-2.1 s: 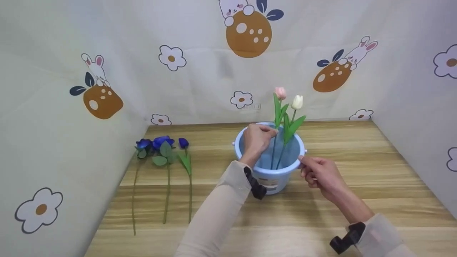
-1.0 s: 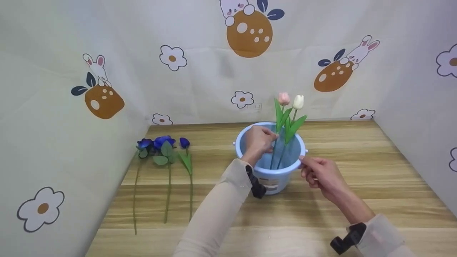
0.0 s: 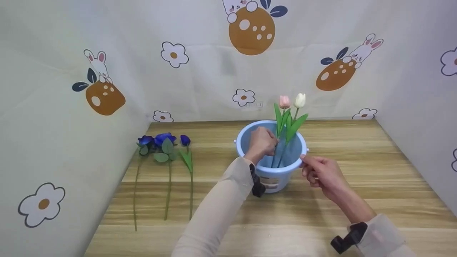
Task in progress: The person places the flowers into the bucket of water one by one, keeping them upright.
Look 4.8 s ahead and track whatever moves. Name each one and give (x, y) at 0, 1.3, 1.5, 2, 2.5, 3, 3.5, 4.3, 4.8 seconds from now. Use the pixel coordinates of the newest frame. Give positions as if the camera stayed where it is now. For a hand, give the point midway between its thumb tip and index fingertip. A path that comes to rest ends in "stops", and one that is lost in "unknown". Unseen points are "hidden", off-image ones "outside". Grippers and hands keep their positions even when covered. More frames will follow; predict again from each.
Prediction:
left hand: (274, 146) (271, 145) (270, 140) (246, 129) (210, 135) (187, 152) (181, 167) (186, 171) (188, 171)

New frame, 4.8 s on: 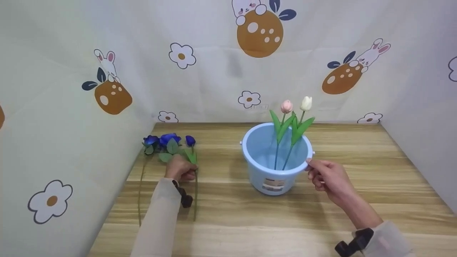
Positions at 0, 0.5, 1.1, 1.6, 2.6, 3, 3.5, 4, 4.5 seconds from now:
blue tulip: (196, 169) (194, 169) (197, 168) (201, 162) (204, 156) (204, 156) (208, 151) (216, 144) (220, 139)
left hand: (193, 171) (193, 173) (195, 171) (197, 165) (201, 158) (201, 156) (206, 149) (213, 142) (216, 136)

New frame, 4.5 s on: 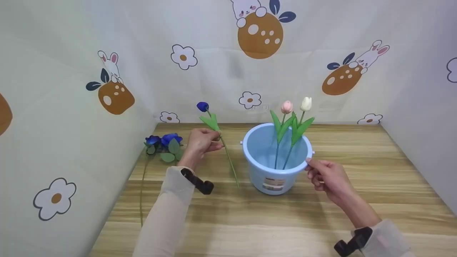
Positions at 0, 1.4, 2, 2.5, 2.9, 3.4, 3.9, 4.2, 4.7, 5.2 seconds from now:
blue tulip: (220, 135) (222, 129) (223, 124) (224, 121) (227, 117) (230, 113) (239, 114) (243, 115) (250, 118) (259, 123)
left hand: (217, 136) (219, 130) (220, 126) (221, 122) (224, 118) (228, 114) (237, 116) (241, 118) (247, 122) (257, 128)

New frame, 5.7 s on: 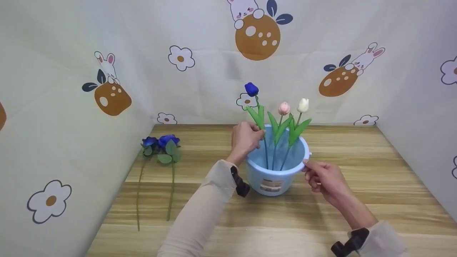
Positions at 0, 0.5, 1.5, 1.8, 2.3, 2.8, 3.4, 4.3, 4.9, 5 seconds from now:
blue tulip: (263, 130) (266, 135) (269, 137) stops
left hand: (261, 136) (262, 142) (262, 142) (262, 141) (262, 140) (262, 140) (268, 135) (240, 126) (220, 132) (216, 133)

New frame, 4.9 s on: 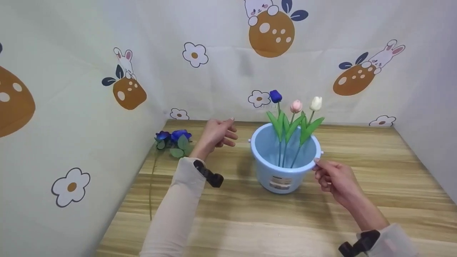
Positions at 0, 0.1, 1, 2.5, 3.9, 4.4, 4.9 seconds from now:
large blue rose: (184, 155) (184, 155) (184, 155) (184, 160) (191, 159) (197, 154) (201, 148)
left hand: (231, 128) (227, 129) (198, 148) (179, 168) (185, 164) (192, 160) (198, 155)

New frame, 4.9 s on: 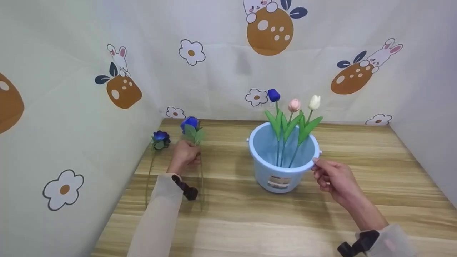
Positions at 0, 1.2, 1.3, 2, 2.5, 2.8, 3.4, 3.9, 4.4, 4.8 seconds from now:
large blue rose: (199, 148) (207, 142) (208, 141) (210, 138) (213, 133) (215, 130) (219, 125) (223, 123) (224, 120) (225, 116)
left hand: (195, 155) (203, 146) (204, 145) (208, 140) (209, 135) (211, 132) (216, 127) (219, 125) (220, 122) (222, 117)

